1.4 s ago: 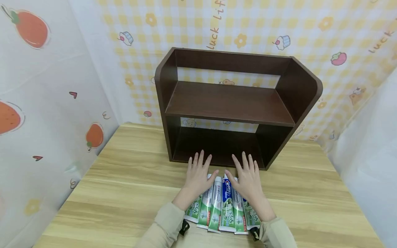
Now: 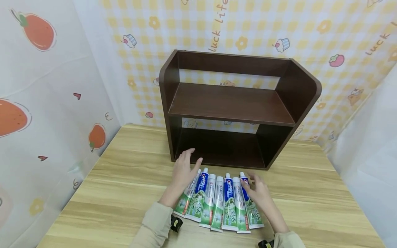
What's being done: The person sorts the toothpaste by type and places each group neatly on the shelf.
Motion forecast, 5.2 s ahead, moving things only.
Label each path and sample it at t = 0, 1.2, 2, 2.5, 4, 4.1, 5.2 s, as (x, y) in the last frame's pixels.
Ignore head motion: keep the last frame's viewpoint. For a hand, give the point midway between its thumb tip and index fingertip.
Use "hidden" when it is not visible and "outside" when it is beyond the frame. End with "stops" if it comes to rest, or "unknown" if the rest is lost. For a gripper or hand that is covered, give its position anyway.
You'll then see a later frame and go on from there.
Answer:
blue and green Crest toothpaste tube: (250, 203) (250, 203) (253, 205) (252, 205) (257, 191) (259, 186) (273, 143)
left hand: (196, 154) (166, 133) (169, 124) (169, 127) (169, 131) stops
right hand: (244, 179) (247, 191) (247, 194) (246, 197) (254, 184) (255, 178) (270, 135)

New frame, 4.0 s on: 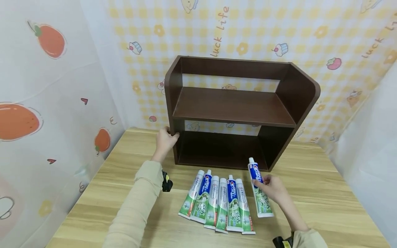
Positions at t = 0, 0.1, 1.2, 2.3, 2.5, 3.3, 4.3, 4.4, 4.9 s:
blue and green Crest toothpaste tube: (260, 189) (261, 184) (274, 142) (264, 104) stops
right hand: (257, 184) (258, 178) (271, 135) (264, 98) (264, 99) (268, 101) (250, 167) (249, 172) (236, 193)

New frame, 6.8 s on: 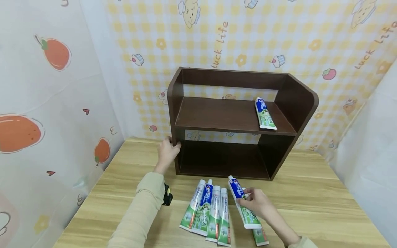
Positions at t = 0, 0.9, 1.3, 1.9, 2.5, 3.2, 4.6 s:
blue and green Crest toothpaste tube: (244, 203) (252, 171) (249, 149) (239, 122) (235, 112) stops
right hand: (240, 199) (247, 163) (245, 143) (237, 117) (234, 107) (231, 110) (242, 137)

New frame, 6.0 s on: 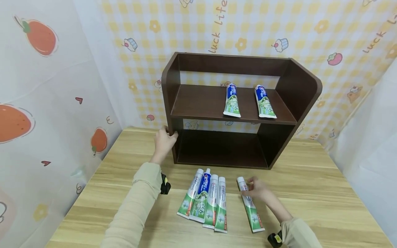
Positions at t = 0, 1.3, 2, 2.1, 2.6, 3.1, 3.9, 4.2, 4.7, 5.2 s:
slim white and green toothpaste tube: (250, 205) (250, 185) (250, 157) (250, 156) (249, 152) stops
right hand: (244, 190) (247, 179) (247, 155) (247, 154) (248, 151) (248, 152) (228, 187) (221, 195) (219, 198) (222, 198)

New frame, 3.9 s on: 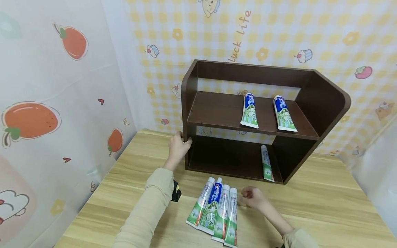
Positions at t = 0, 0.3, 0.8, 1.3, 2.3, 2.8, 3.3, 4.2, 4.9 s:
slim white and green toothpaste tube: (232, 217) (232, 218) (235, 220) (238, 219) (242, 172) (244, 163) (245, 162) (246, 162) (247, 160)
right hand: (240, 197) (233, 205) (231, 208) (234, 208) (241, 164) (244, 157) (242, 157) (244, 163) (234, 187)

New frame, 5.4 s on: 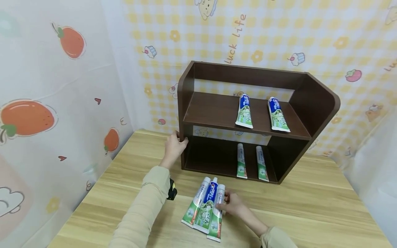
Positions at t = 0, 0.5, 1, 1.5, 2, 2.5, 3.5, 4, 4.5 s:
slim white and green toothpaste tube: (218, 213) (217, 212) (220, 210) (220, 186) (221, 166) (218, 159) (222, 157) stops
right hand: (217, 202) (216, 203) (218, 201) (220, 178) (221, 159) (218, 152) (221, 154) (221, 165) (215, 190)

